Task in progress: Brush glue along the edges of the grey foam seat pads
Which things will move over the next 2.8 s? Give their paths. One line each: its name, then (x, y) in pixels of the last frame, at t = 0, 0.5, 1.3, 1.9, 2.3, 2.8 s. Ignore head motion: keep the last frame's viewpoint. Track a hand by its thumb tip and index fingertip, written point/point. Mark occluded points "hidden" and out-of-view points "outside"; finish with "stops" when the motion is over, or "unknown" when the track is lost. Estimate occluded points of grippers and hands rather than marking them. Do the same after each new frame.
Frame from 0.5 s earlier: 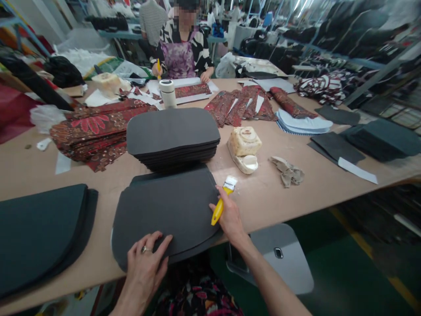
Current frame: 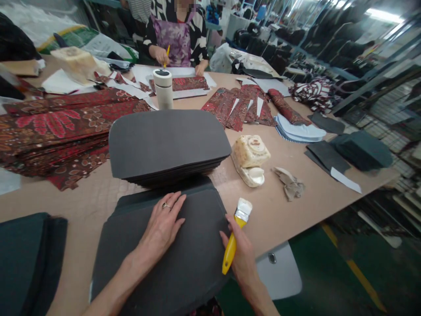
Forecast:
yellow-handled glue brush: (236, 235) (239, 243) (241, 236) (241, 234) (240, 232) (223, 230)
grey foam seat pad: (164, 255) (175, 239) (186, 228) (184, 227) (184, 227) (178, 258)
left hand: (179, 216)/(185, 199) (191, 209)/(191, 199) (198, 198)/(188, 205) (194, 198)/(188, 205) (193, 199)/(189, 204) (192, 207)/(193, 199)
right hand: (225, 235)/(226, 218) (228, 244)/(225, 230) (228, 239)/(225, 228) (229, 237)/(227, 227) (230, 233)/(228, 225) (209, 230)/(207, 223)

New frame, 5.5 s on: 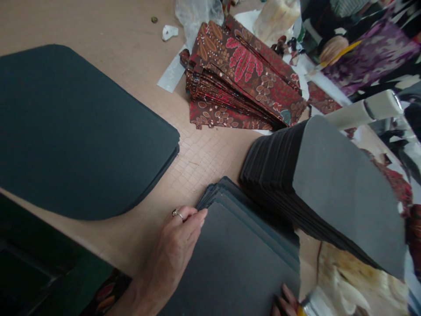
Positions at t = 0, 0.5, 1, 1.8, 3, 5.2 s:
yellow-handled glue brush: hidden hidden hidden (282, 301) outside hidden
grey foam seat pad: (230, 272) (235, 272) (235, 289) (224, 269) (235, 257) (235, 257)
dark green seat pad: (76, 132) (76, 132) (76, 132) (76, 132) (76, 132) outside
left hand: (199, 220)/(209, 212) (199, 215)/(214, 202) (215, 230)/(230, 218) (233, 246)/(246, 231) (213, 259)/(207, 216) (54, 203)/(67, 209)

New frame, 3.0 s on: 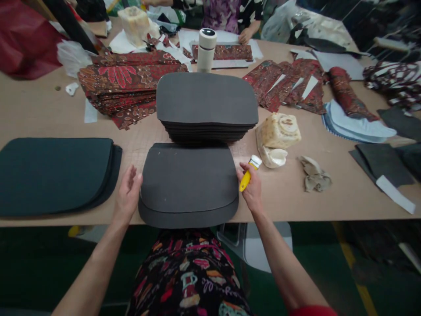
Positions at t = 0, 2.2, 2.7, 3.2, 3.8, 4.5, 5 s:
yellow-handled glue brush: (249, 175) hidden (61, 162) (192, 190) (240, 181) (257, 181) (325, 169)
dark green seat pad: (53, 174) (8, 190) outside (138, 201) (188, 185) (191, 181) (184, 183)
left hand: (143, 180)/(136, 167) (57, 204)/(67, 206) (47, 203)/(57, 196) unknown

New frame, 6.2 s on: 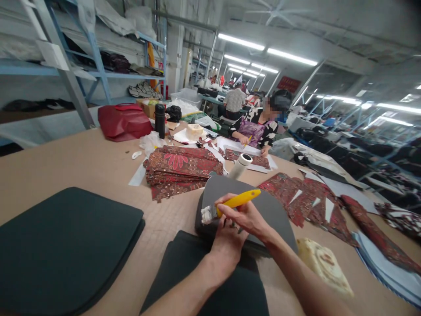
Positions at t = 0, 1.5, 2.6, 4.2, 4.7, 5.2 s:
yellow-handled glue brush: (230, 205) (239, 162) (306, 192) (255, 235) (302, 251) (260, 235)
left hand: (243, 239)/(250, 228) (237, 234)/(249, 227) (231, 226)/(248, 225) (213, 197)/(216, 204) (214, 201)/(219, 200) (212, 201)/(218, 195)
right hand: (218, 206)/(216, 206) (232, 162)/(232, 165) (296, 187)/(292, 191) (244, 226)/(239, 225) (285, 243)/(279, 245) (253, 228)/(245, 227)

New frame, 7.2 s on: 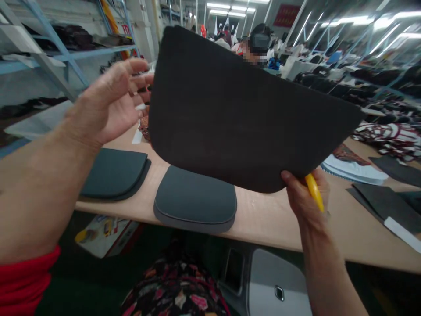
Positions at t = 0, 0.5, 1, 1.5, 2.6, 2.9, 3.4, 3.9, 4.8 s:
yellow-handled glue brush: (314, 189) (253, 200) (242, 201) (242, 199) (240, 199) (239, 199) (240, 198) (240, 198) (235, 204)
grey foam seat pad: (247, 114) (203, 185) (199, 190) (199, 192) (199, 192) (199, 193) (197, 192) (195, 191) (188, 198)
left hand: (113, 72)/(157, 83) (163, 192)/(161, 179) (164, 193)/(157, 175) (166, 194)/(160, 175) (165, 196)/(160, 175) (164, 197)/(161, 175) (180, 198)/(185, 189) (182, 198)/(187, 192) (203, 191)/(210, 186)
right hand: (280, 173)/(291, 160) (237, 197)/(240, 189) (228, 198)/(239, 187) (229, 199)/(238, 187) (227, 201)/(235, 188) (227, 202)/(235, 188) (228, 201)/(235, 186) (231, 202)/(236, 186) (228, 205)/(233, 190)

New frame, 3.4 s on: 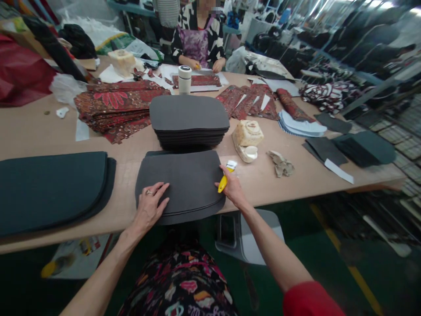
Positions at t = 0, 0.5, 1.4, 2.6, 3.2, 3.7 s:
grey foam seat pad: (181, 183) (181, 181) (172, 186) (183, 166) (185, 164) (181, 168)
left hand: (165, 197)/(168, 184) (166, 195)/(170, 187) (188, 181)/(195, 173) unknown
right hand: (216, 183)/(219, 166) (218, 183)/(220, 166) (216, 186)/(218, 171) (215, 180)/(213, 171) (215, 177)/(212, 170) (217, 169)/(216, 168)

